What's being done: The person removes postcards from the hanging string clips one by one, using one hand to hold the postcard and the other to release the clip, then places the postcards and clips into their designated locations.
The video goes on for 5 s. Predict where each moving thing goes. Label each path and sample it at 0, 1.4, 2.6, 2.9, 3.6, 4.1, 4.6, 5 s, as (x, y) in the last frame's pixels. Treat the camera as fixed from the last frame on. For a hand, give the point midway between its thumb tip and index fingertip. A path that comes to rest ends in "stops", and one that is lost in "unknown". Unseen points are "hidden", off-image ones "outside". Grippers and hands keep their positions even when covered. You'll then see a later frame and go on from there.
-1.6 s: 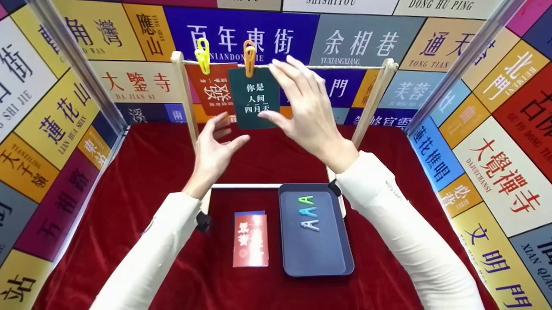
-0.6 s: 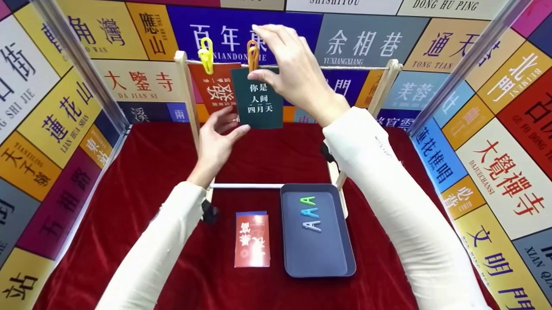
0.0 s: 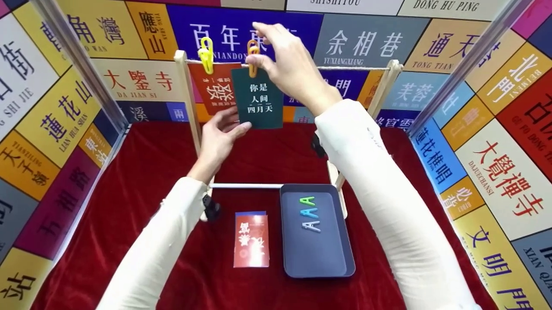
dark green postcard: (257, 98) (258, 102) (253, 118) (250, 123) (254, 129) (259, 138) (259, 143) (261, 150)
orange clothespin: (253, 57) (254, 61) (254, 53) (252, 58) (268, 76) (272, 84) (282, 98) (288, 113)
left hand: (251, 111) (249, 117) (243, 133) (240, 140) (243, 145) (247, 154) (246, 161) (249, 167)
right hand: (255, 39) (254, 49) (255, 44) (254, 50) (274, 68) (284, 78) (295, 93) (302, 108)

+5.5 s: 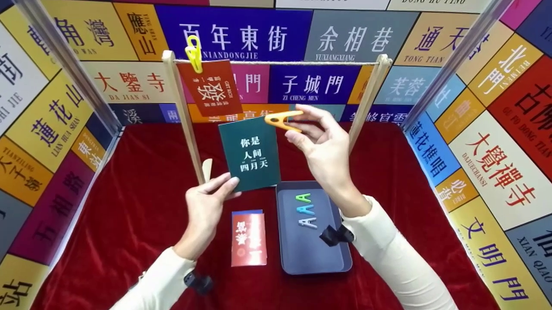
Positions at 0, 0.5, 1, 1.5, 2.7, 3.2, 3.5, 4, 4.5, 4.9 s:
dark green postcard: (250, 154) (251, 164) (256, 177) (263, 187) (260, 206) (254, 210) (254, 215) (253, 227) (252, 236) (251, 238)
orange clothespin: (282, 121) (288, 138) (289, 156) (296, 165) (304, 191) (307, 199) (306, 204) (306, 215) (307, 223) (308, 226)
left hand: (239, 172) (239, 181) (244, 193) (251, 203) (250, 220) (244, 224) (244, 228) (244, 239) (244, 245) (242, 246)
right hand: (297, 116) (302, 134) (303, 151) (308, 162) (315, 189) (318, 195) (317, 201) (317, 211) (319, 219) (320, 220)

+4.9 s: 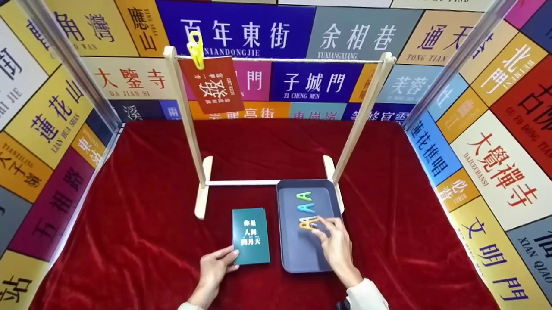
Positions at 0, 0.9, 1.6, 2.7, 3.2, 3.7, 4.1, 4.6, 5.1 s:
left hand: (242, 244) (242, 244) (240, 242) (235, 238) (233, 232) (229, 212) (228, 201) (224, 179) (219, 157)
right hand: (321, 219) (320, 223) (320, 225) (321, 220) (314, 216) (313, 204) (319, 188) (313, 171) (300, 153)

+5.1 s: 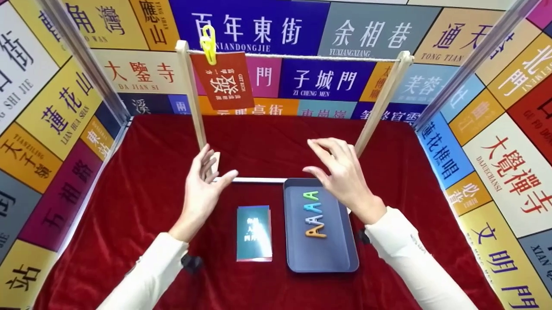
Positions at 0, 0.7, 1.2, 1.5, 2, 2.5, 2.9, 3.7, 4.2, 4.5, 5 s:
red GET RICH postcard: (223, 82) (223, 82) (223, 82) (223, 82) (223, 82) (223, 82) (223, 82) (224, 92) stops
left hand: (227, 154) (222, 131) (224, 124) (224, 122) (226, 110) (225, 102) (226, 100) (221, 108) (221, 112) stops
right hand: (311, 153) (289, 134) (277, 119) (270, 106) (249, 87) (237, 67) (226, 53) (216, 34) (214, 32) (209, 32) (202, 36)

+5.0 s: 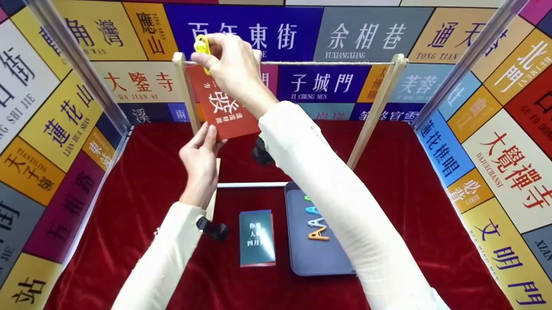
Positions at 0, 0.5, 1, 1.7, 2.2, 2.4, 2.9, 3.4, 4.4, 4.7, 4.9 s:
red GET RICH postcard: (223, 103) (223, 104) (221, 103) (227, 111) (227, 119) (230, 122) (236, 128) (239, 138) (241, 151) (243, 154) (243, 157)
yellow clothespin: (203, 51) (202, 52) (204, 52) (210, 51) (219, 53) (219, 56) (229, 66) (241, 78) (257, 105) (262, 113) (271, 118)
left hand: (217, 120) (216, 121) (214, 121) (219, 129) (217, 136) (220, 139) (223, 147) (225, 156) (225, 167) (227, 170) (227, 173)
right hand: (199, 46) (199, 47) (201, 47) (206, 43) (216, 49) (217, 52) (232, 55) (247, 68) (268, 93) (276, 107) (284, 112)

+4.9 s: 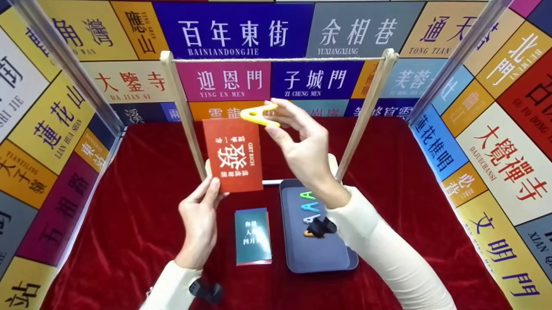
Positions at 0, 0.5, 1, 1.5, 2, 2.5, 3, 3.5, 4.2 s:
red GET RICH postcard: (233, 155) (236, 165) (239, 175) (243, 180) (244, 187) (247, 196) (250, 203) (252, 211) (253, 222)
yellow clothespin: (259, 115) (275, 131) (288, 145) (299, 160) (301, 174) (306, 189) (314, 200) (311, 210) (312, 225)
left hand: (220, 172) (221, 183) (226, 193) (229, 198) (232, 204) (233, 212) (239, 219) (240, 226) (242, 235)
right hand: (274, 110) (288, 126) (301, 144) (312, 157) (312, 170) (319, 182) (325, 196) (321, 206) (323, 223)

